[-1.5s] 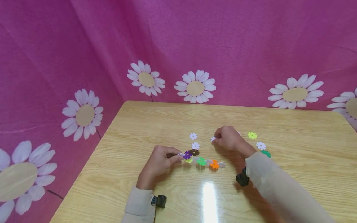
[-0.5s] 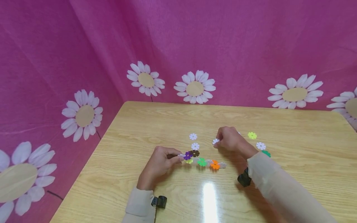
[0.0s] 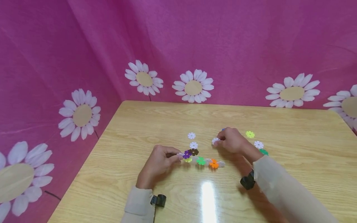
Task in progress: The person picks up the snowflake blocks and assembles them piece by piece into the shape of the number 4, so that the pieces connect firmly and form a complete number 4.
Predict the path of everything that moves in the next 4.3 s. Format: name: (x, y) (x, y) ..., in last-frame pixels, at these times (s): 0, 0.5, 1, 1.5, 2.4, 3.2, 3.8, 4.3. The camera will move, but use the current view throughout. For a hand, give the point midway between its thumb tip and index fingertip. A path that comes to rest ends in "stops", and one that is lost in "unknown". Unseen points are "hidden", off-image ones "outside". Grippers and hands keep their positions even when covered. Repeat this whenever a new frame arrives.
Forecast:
white snowflake block: (215, 141) (211, 144) (204, 149) (201, 152) stops
left hand: (185, 155) (185, 155) (185, 155) (186, 156) (185, 154) (188, 155) (194, 152) (199, 153)
right hand: (217, 143) (214, 143) (208, 148) (207, 149) (206, 150) stops

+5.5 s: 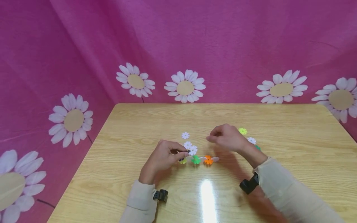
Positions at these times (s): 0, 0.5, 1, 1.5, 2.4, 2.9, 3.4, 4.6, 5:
white snowflake block: (226, 131) (226, 131) (226, 131) (226, 129) (227, 129) (229, 130) (227, 130) (202, 145) (199, 146)
right hand: (209, 137) (216, 133) (223, 131) (224, 129) (227, 132) (229, 132) (226, 132) (204, 144) (201, 146)

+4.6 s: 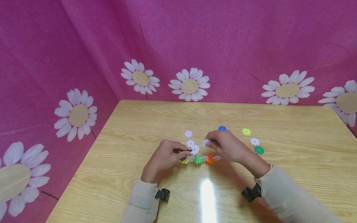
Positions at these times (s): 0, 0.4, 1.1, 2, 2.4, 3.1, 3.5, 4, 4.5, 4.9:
white snowflake block: (206, 143) (203, 145) stops
right hand: (207, 143) (204, 145) (203, 146) (201, 145) (205, 144) (217, 136) (218, 132) (222, 130) stops

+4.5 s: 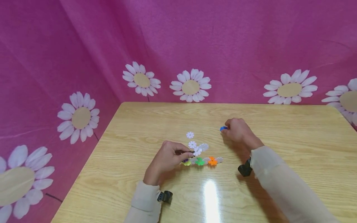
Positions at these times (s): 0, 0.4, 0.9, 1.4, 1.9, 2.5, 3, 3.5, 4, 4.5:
blue snowflake block: (224, 129) (224, 129) (224, 129) (227, 130) (228, 131) (223, 136) (217, 142) (214, 146) (211, 148) (209, 148)
right hand: (224, 130) (224, 130) (224, 130) (227, 131) (227, 134) (223, 136) (218, 140) (216, 143) (214, 144) (212, 144)

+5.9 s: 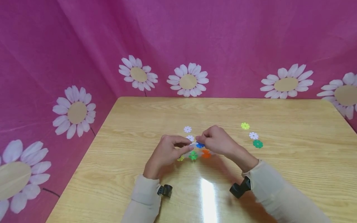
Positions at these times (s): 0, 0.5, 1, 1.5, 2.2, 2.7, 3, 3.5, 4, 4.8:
multicolored snowflake block assembly: (192, 154) (190, 155) (184, 155) stops
white snowflake block: hidden (186, 152) (179, 152) stops
white snowflake block: (193, 145) (188, 145) (182, 146) stops
blue snowflake block: (200, 144) (195, 143) (188, 141) stops
white snowflake block: (190, 138) (190, 138) (190, 138) (190, 138) (190, 138) (190, 137) (192, 137) (195, 136) stops
left hand: (195, 144) (192, 145) (185, 145) stops
right hand: (203, 141) (198, 140) (194, 134) (193, 133) (192, 137) (192, 139) (194, 139) (197, 136) stops

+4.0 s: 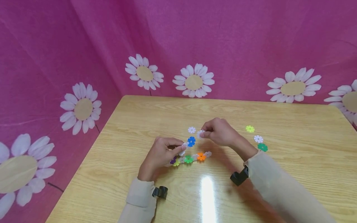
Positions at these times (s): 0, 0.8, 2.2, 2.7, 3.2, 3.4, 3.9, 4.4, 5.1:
white snowflake block: (182, 152) (182, 153) (185, 150) stops
white snowflake block: (185, 146) (185, 146) (189, 143) (190, 143) (190, 143) (190, 142) (192, 140) (191, 142) (189, 145)
blue snowflake block: (191, 141) (192, 142) (194, 139) (195, 140) (196, 140) (196, 139) (199, 138) (198, 141) (196, 143)
left hand: (188, 145) (188, 145) (191, 142) (192, 142) (192, 142) (193, 141) (194, 139) (194, 143) (196, 149)

